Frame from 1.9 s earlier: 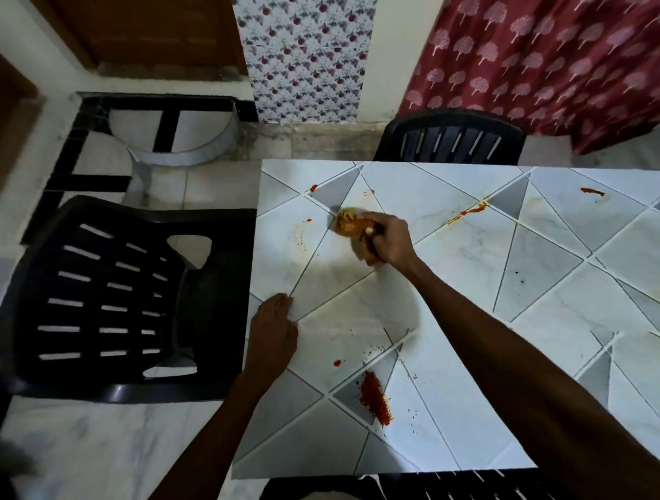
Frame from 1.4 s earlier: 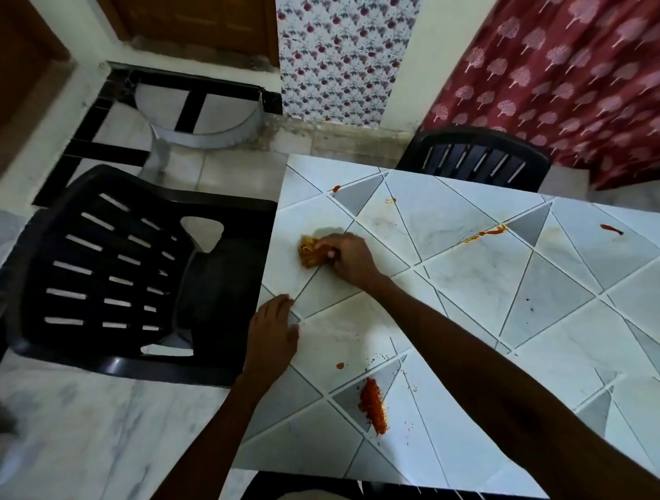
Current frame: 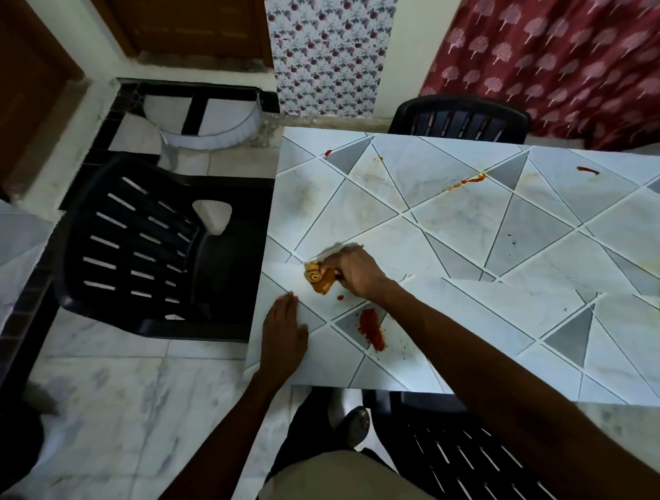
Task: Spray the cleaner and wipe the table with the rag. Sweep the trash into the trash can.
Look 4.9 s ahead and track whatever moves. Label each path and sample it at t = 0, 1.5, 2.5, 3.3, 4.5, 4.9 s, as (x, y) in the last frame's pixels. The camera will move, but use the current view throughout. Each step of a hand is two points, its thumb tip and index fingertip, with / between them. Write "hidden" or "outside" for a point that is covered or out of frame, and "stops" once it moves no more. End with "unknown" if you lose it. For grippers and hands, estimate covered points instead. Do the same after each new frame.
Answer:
orange rag: (321, 275) (390, 332) (384, 343) (204, 331) outside outside
left hand: (305, 326)/(292, 298) (309, 345)/(297, 313) (307, 359)/(299, 327) (159, 360)/(163, 353) outside outside
right hand: (339, 281)/(321, 265) (406, 335)/(397, 315) (400, 340)/(399, 325) (213, 313)/(200, 312) outside outside

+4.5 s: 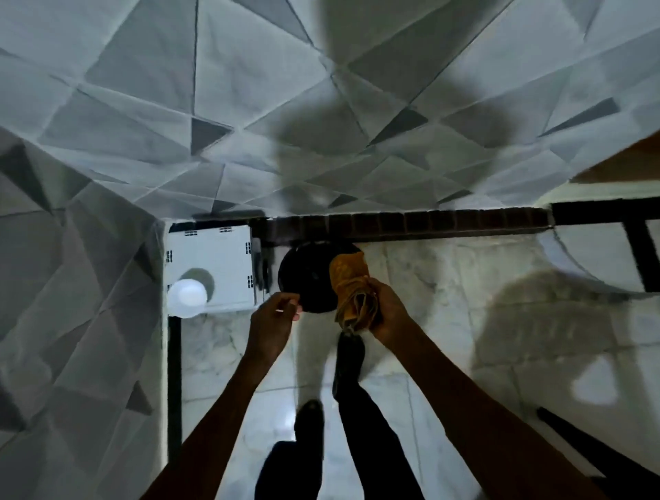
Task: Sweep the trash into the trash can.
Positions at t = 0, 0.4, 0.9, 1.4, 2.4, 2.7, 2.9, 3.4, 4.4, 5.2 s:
orange rag: (353, 292) (321, 285) (314, 298) (320, 287) (371, 403) outside outside outside outside outside
black trash can with liner: (315, 276) (315, 276) (323, 277) (322, 276) (381, 336) (413, 429) outside outside outside outside
left hand: (293, 306)/(300, 303) (288, 289)/(284, 285) (289, 289)/(287, 289) (288, 286)/(285, 290) (301, 364)/(301, 356) (327, 485)/(325, 462) outside outside outside outside
right hand: (366, 284)/(350, 288) (329, 279)/(318, 282) (323, 272)/(328, 279) (312, 287)/(340, 266) (393, 401)/(393, 364) outside outside outside outside outside

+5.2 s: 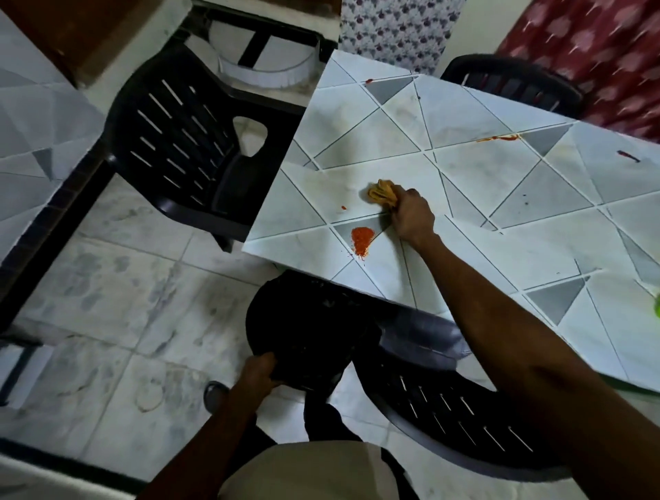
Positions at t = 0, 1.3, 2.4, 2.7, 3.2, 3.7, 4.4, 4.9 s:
orange rag: (384, 194) (395, 243) (329, 268) (299, 272) (311, 300) (276, 275) (108, 293) outside
black trash can with liner: (307, 330) (311, 329) (291, 328) (285, 327) (282, 327) (274, 325) (100, 308) outside
left hand: (277, 360)/(277, 358) (292, 354)/(289, 354) (267, 356)/(265, 355) (252, 346)/(248, 346) (248, 348)/(245, 348) (236, 349)/(235, 345) (70, 343)/(80, 344) outside
right hand: (392, 212)/(388, 190) (404, 250)/(395, 234) (329, 297)/(330, 268) (313, 297)/(298, 271) (327, 307)/(313, 291) (288, 280)/(279, 266) (102, 281)/(101, 272) outside

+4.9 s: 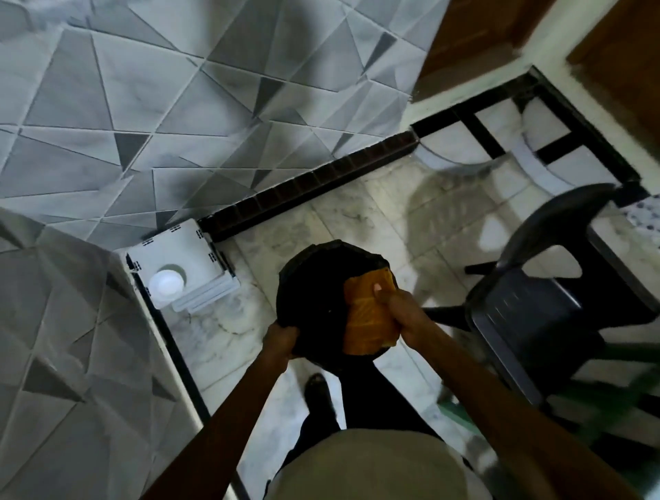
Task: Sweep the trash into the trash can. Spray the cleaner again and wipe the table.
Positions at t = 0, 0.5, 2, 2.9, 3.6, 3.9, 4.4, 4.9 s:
orange rag: (370, 312) (290, 226) (266, 215) (478, 479) outside outside hidden hidden
black trash can with liner: (336, 306) (282, 230) (263, 232) stops
left hand: (302, 328)/(295, 322) (254, 249)/(250, 254) (246, 206)/(256, 216) (498, 448)/(492, 450) outside outside unknown
right hand: (371, 281)/(374, 289) (279, 220)/(292, 220) (262, 205)/(270, 207) (491, 471)/(502, 472) outside outside unknown

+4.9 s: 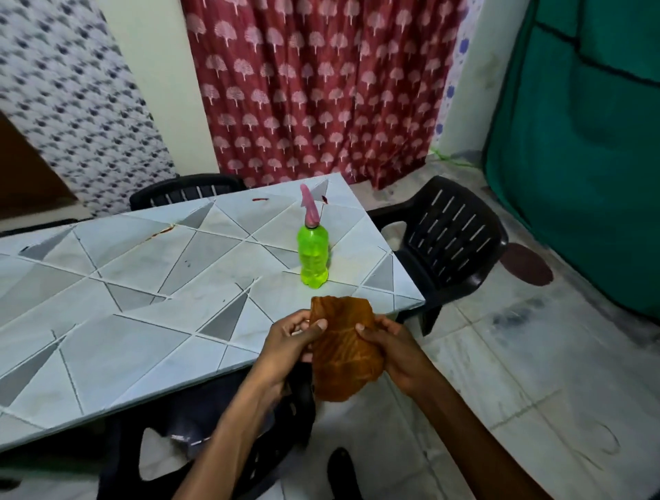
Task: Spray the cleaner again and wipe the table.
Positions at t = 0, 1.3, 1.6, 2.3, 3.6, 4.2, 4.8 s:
orange rag: (343, 346) (245, 300) (235, 293) (226, 291) (209, 270) stops
left hand: (328, 324)/(331, 323) (225, 287)/(225, 290) (212, 280)/(204, 277) (179, 298)/(208, 296) (188, 281)/(194, 263) (165, 280)/(169, 262) (163, 265)/(179, 266)
right hand: (356, 330)/(357, 320) (256, 280)/(241, 286) (221, 247)/(219, 291) (223, 267)/(215, 282) (239, 261)/(215, 252) (234, 254)/(218, 251) (222, 243)/(213, 254)

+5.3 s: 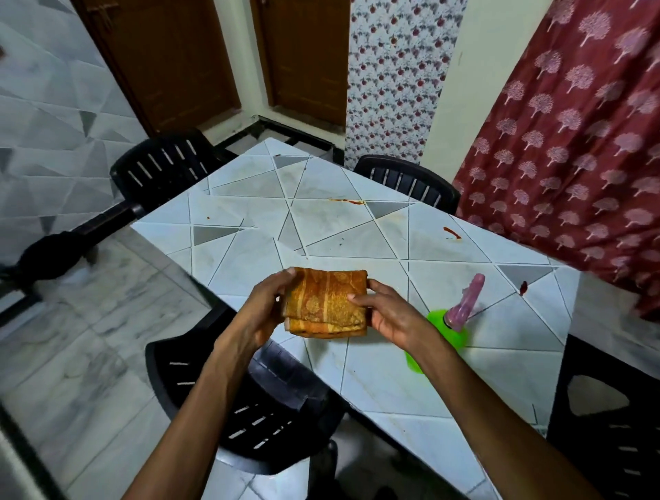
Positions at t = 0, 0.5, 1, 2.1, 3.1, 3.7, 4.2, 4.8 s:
orange rag: (325, 302) (321, 301) (301, 266) (278, 258) stops
green spray bottle with pink nozzle: (445, 331) (445, 331) (445, 331) (445, 331) (445, 331) (480, 335) (537, 376) (532, 358)
left hand: (296, 271)/(304, 275) (298, 293)/(279, 267) (277, 271)/(276, 244) (307, 310)/(305, 293) (356, 367)/(349, 334) (418, 323)/(414, 301) (446, 324)/(443, 289) (447, 324)/(441, 291)
right hand: (346, 298)/(344, 285) (339, 288)/(336, 281) (313, 264)/(313, 252) (333, 296)/(328, 290) (429, 321)/(485, 289) (519, 272)/(524, 263) (568, 309)/(574, 297) (573, 297)/(575, 285)

